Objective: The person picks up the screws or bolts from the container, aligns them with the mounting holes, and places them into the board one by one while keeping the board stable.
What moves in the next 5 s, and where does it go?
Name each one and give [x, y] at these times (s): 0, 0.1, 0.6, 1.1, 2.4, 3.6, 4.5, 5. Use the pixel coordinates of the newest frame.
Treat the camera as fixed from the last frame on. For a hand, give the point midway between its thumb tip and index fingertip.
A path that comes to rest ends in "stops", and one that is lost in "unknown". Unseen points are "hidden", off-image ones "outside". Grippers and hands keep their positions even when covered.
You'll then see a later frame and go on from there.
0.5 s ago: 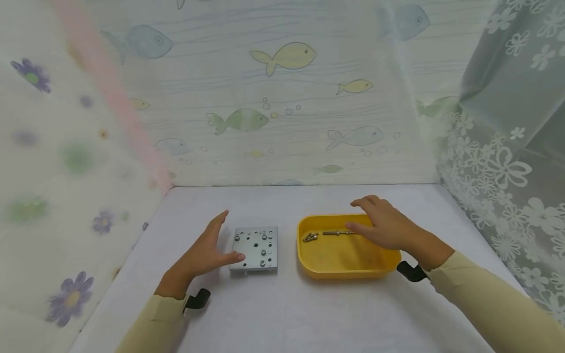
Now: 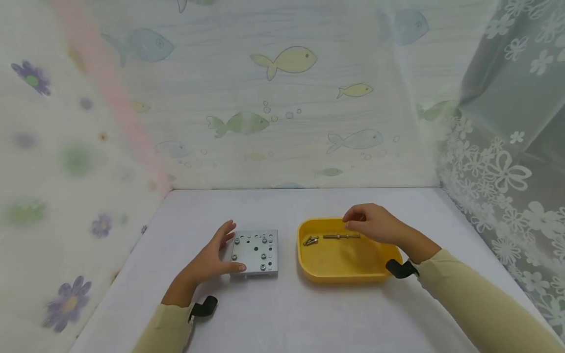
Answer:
long silver bolt: [332, 236] [332, 236] [332, 236] [331, 236] [336, 236] [308, 215] [266, 237] [258, 247]
left hand: [238, 242] [237, 244] [235, 250] [237, 252] [237, 255] unknown
right hand: [341, 224] [340, 225] [335, 234] [334, 238] [337, 233] [307, 210] [262, 234] [254, 243]

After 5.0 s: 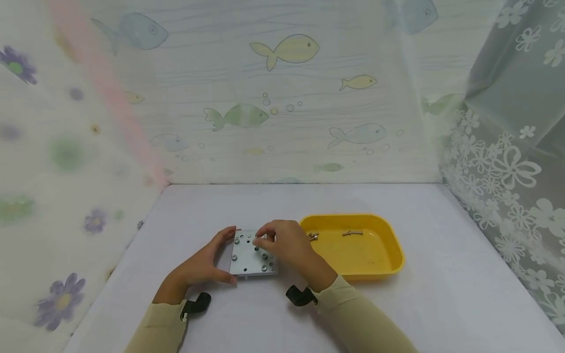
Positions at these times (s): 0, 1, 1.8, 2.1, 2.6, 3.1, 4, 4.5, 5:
right hand: [253, 240] [252, 248] [255, 240] [259, 233] [283, 227] [303, 225] [319, 236] [315, 239] [314, 241]

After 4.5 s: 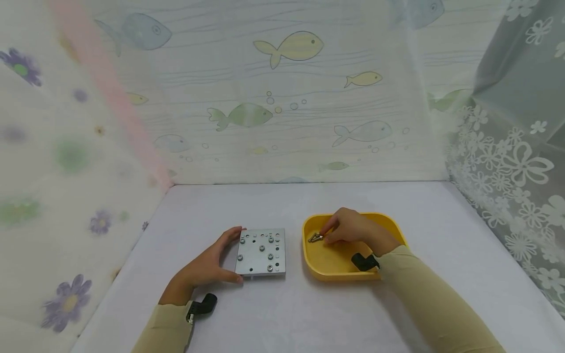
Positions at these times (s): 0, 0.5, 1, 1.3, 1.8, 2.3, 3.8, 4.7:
medium silver bolt: [318, 238] [319, 239] [319, 239] [318, 239] [320, 233] [320, 218] [285, 246] [279, 259]
right hand: [320, 239] [319, 240] [320, 240] [320, 239] [323, 231] [323, 218] [286, 244] [279, 254]

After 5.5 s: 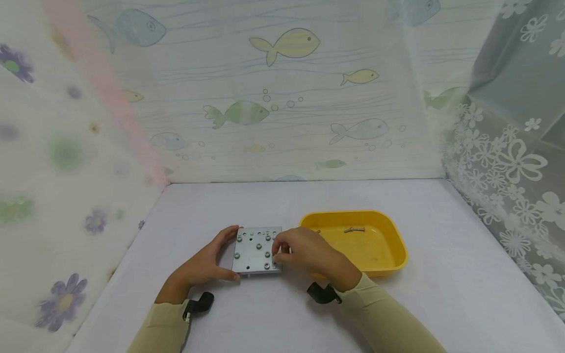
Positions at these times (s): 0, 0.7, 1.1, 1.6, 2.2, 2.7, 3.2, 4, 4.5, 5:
right hand: [271, 258] [271, 262] [271, 264] [271, 264] [270, 255] [284, 246] [307, 230] [311, 231] [313, 238] [316, 239]

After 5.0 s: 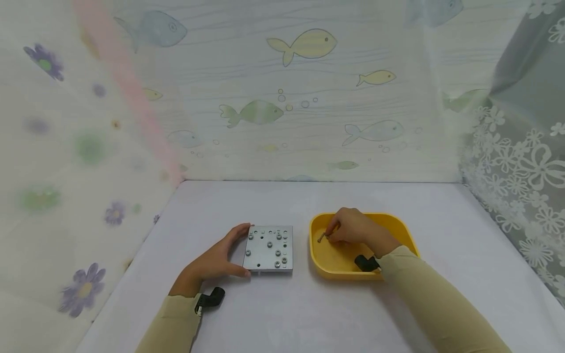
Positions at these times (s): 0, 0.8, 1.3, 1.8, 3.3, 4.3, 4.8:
small silver screw: [327, 234] [326, 234] [326, 235] [326, 231] [303, 229] [279, 238] [268, 247]
right hand: [326, 238] [324, 238] [325, 238] [325, 232] [301, 231] [277, 239] [265, 248]

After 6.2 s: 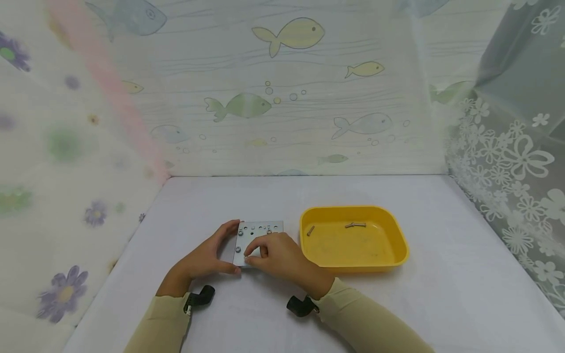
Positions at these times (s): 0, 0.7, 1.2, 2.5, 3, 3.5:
right hand: [243, 260] [246, 262] [247, 262] [273, 238] [298, 228] [308, 230]

